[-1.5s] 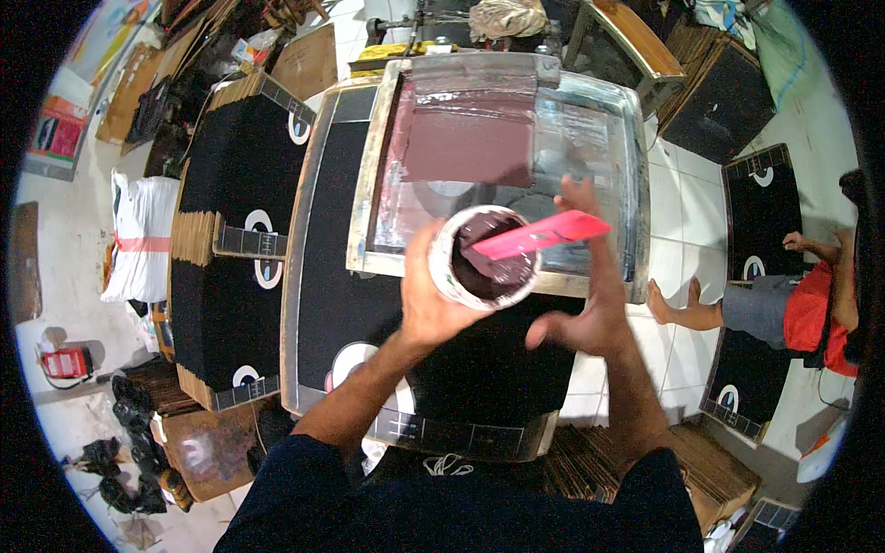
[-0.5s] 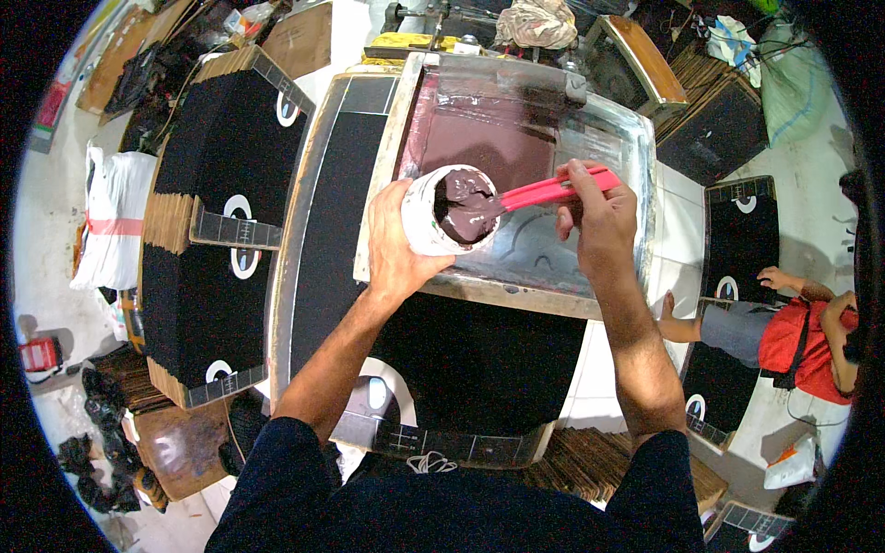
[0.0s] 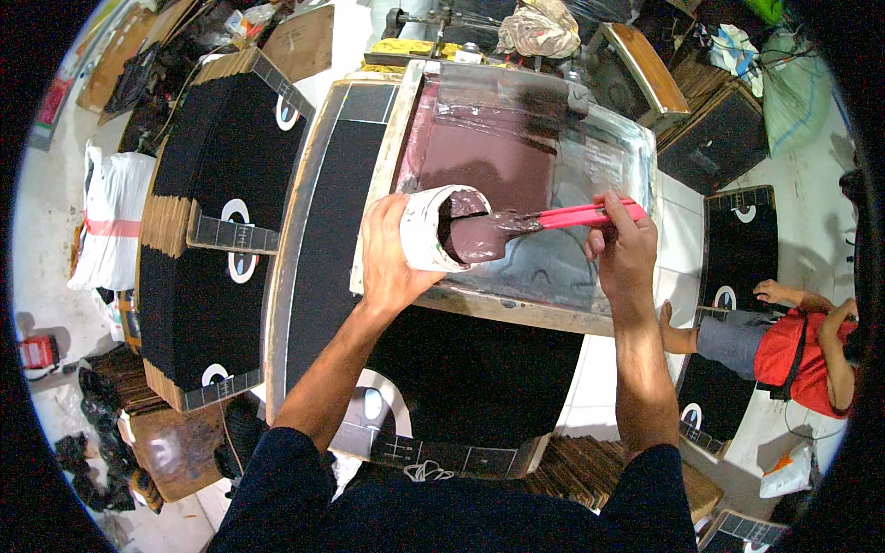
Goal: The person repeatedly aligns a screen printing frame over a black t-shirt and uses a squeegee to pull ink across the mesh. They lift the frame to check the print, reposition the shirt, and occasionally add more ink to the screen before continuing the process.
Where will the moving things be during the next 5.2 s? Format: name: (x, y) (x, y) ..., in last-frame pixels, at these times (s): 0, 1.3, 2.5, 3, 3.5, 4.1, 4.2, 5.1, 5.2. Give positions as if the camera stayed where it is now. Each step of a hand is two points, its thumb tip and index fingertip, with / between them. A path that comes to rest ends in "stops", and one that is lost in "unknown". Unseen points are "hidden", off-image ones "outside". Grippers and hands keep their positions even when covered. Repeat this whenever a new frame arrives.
white ink cup: (447, 229) (376, 201) (661, 329) (561, 339) (445, 326) hidden hidden hidden hidden
pink-handled spatula: (556, 218) (543, 210) (690, 328) (560, 331) (433, 332) hidden hidden hidden hidden
screen printing frame: (509, 187) (509, 187) (509, 187) (515, 210) (532, 214) (532, 214) (532, 214) (509, 195) (511, 198)
ink-stained squeegee: (501, 90) (501, 90) (501, 90) (501, 90) (501, 90) (501, 90) (501, 90) (495, 171) (497, 178)
left hand: (453, 263)/(406, 194) (411, 240)/(346, 188) (641, 366)/(653, 285) (503, 258)/(488, 217) (480, 265)/(446, 220) (523, 284)/(519, 247) (526, 285)/(524, 250) (403, 305)/(359, 245) (403, 305)/(359, 245)
right hand: (614, 192)/(596, 198) (577, 252)/(573, 221) (638, 373)/(651, 312) (551, 353)/(575, 332) (449, 338)/(457, 310) (673, 194)/(685, 184) (631, 136)/(646, 118) (494, 185)/(499, 156) (491, 191)/(499, 162)

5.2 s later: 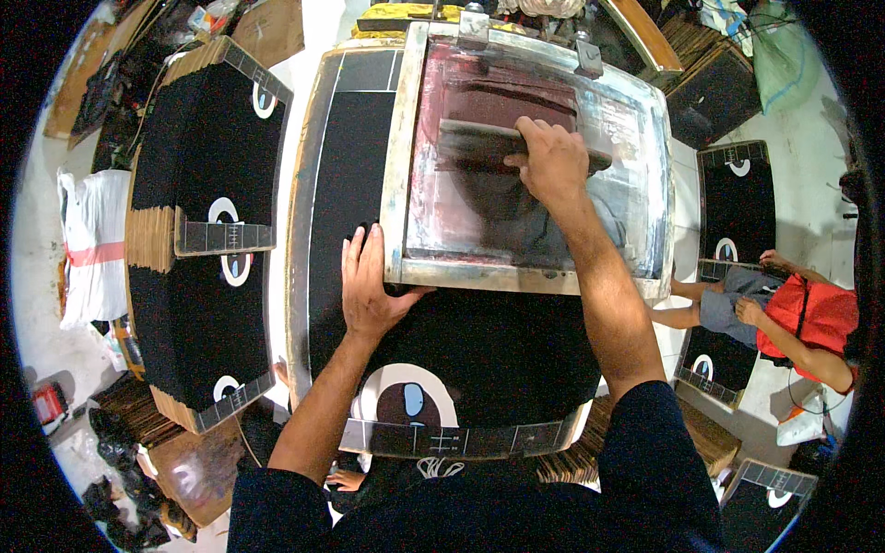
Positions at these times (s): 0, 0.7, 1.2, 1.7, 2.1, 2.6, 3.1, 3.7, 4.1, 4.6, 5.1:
screen printing frame: (532, 163) (527, 163) (528, 164) (528, 163) (526, 170) (531, 166) (532, 168) (531, 165) (526, 161) (530, 159) (611, 93)
ink-stained squeegee: (523, 142) (520, 59) (523, 67) (524, 137) (525, 94) (526, 159) (527, 157) (526, 108) (517, 50) (523, 50) hidden
left hand: (431, 287)/(378, 229) (422, 287)/(380, 233) (422, 290)/(379, 235) (422, 290)/(380, 235) (421, 293)/(379, 237) (424, 290)/(376, 232) (426, 293)/(375, 249) (424, 292)/(373, 254) (423, 293)/(371, 253) (435, 281)/(383, 237) (421, 195)/(313, 99)
right hand: (514, 156)/(521, 125) (516, 81)/(517, 52) (524, 86)/(525, 64) (527, 144)/(524, 122) (525, 106)/(522, 82) (530, 162)/(523, 148) (533, 165)/(528, 144) (525, 120)/(528, 91) (519, 69)/(519, 42) (531, 177)/(538, 164) (643, 49)/(661, 53)

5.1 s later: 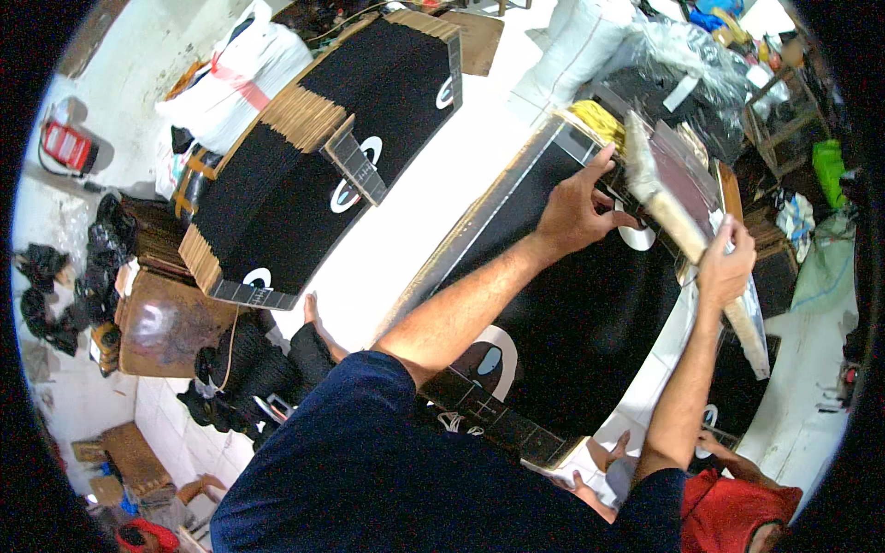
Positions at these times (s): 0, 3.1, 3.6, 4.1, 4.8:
board with black printed shirt: (560, 304) (500, 267) (498, 274) (543, 298) (542, 307)
left hand: (621, 226)/(601, 152) (352, 286)/(341, 291) (348, 291)/(353, 307) (380, 294)/(377, 315) (387, 309)/(376, 307)

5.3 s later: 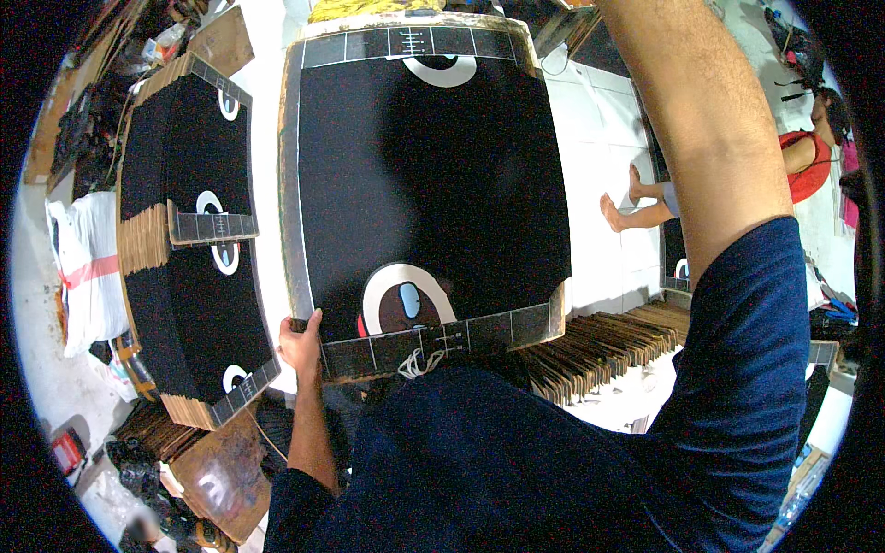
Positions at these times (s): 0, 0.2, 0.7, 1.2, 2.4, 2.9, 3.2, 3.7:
screen printing frame: hidden hidden outside (493, 52) (467, 84) (465, 87) (466, 84) (472, 84)
ink-stained squeegee: hidden hidden hidden outside (443, 31) (446, 21) (458, 77) (459, 75)
left hand: (318, 310)/(300, 313) (316, 297)/(295, 302) (316, 287)/(291, 295) (324, 116)/(359, 112) (404, 200)/(353, 158) (404, 197)/(355, 157) (401, 194)/(354, 157) (402, 185)/(351, 148)

